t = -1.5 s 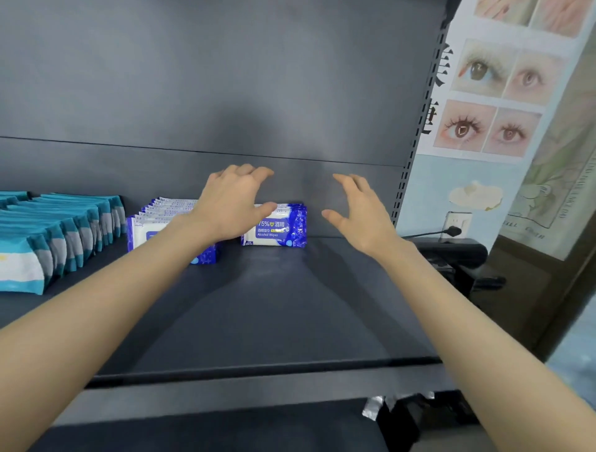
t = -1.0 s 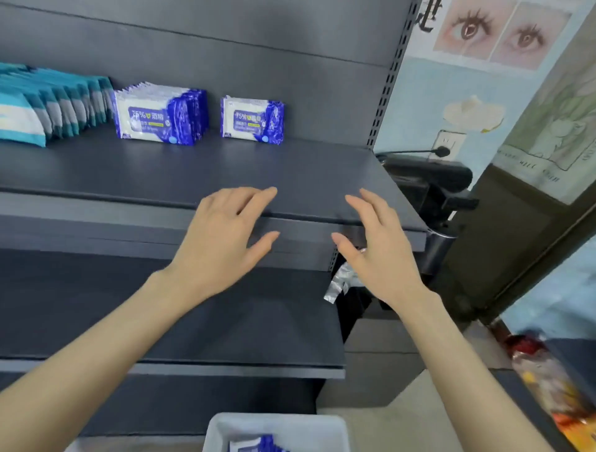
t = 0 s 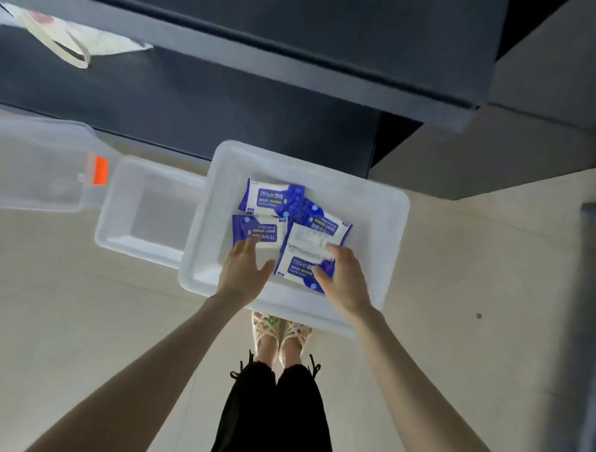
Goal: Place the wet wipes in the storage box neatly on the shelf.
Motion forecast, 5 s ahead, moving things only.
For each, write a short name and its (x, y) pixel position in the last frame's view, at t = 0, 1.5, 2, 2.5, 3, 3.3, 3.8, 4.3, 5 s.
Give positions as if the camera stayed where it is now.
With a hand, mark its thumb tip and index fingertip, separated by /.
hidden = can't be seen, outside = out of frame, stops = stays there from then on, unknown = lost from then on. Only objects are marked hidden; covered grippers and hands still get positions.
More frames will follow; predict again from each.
blue and white wet wipes pack: (259, 233) (186, 232) hidden hidden hidden hidden hidden hidden hidden
blue and white wet wipes pack: (304, 267) (359, 215) hidden hidden hidden hidden hidden hidden hidden
left hand: (273, 259)/(259, 236) (161, 228)/(172, 222) unknown
right hand: (314, 266)/(325, 247) (364, 253)/(383, 193) unknown

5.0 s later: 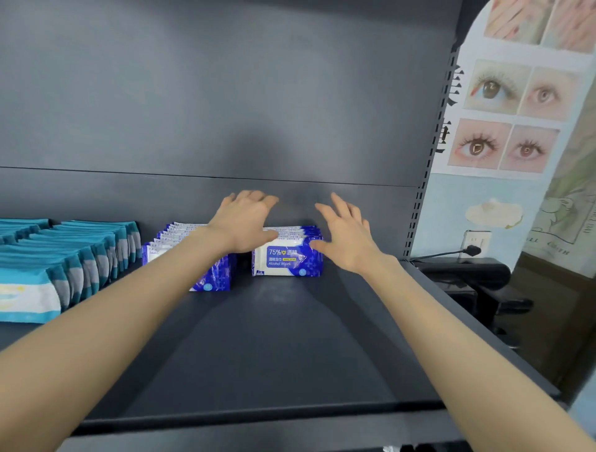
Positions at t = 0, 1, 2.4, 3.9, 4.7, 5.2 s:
blue and white wet wipes pack: outside outside outside outside (218, 330) (282, 263)
blue and white wet wipes pack: outside outside outside outside (320, 339) (333, 273)
left hand: (277, 230)/(277, 193) outside outside outside (221, 287)/(230, 278) (275, 251)/(275, 237)
right hand: (312, 239)/(318, 200) outside outside outside (339, 324)/(337, 296) (340, 268)/(350, 253)

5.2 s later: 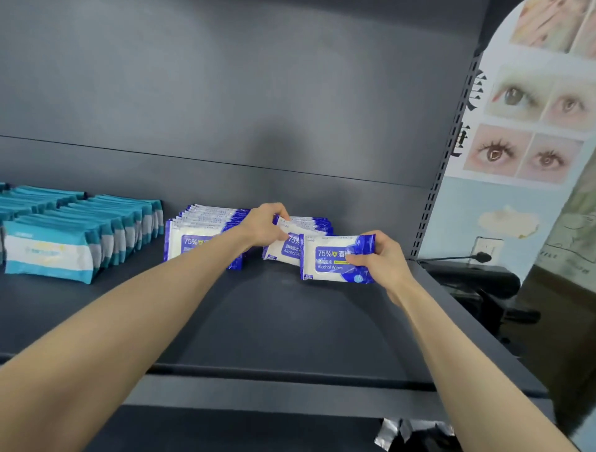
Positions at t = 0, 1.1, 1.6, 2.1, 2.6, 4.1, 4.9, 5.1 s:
blue and white wet wipes pack: (337, 258) (295, 252) (292, 251) (296, 249) stops
left hand: (286, 235)/(287, 222) (275, 252)/(281, 221) (275, 251)/(276, 223) (289, 210)/(292, 176) (316, 370)/(305, 303) outside outside outside
right hand: (345, 257)/(356, 243) (300, 252)/(313, 218) (298, 249)/(305, 220) (317, 211)/(327, 177) (392, 363)/(396, 313) outside outside outside

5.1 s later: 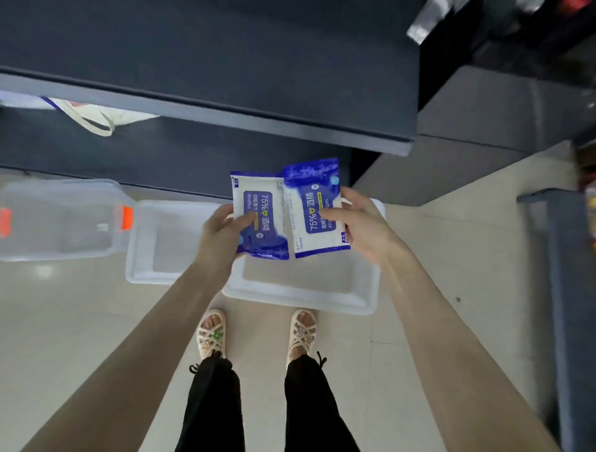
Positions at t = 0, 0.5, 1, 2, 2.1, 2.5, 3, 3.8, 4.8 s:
blue and white wet wipes pack: (261, 215) outside hidden hidden hidden hidden hidden hidden hidden
blue and white wet wipes pack: (317, 208) outside hidden hidden hidden hidden hidden hidden hidden
left hand: (253, 215)/(252, 208) outside unknown
right hand: (317, 212)/(318, 198) outside unknown

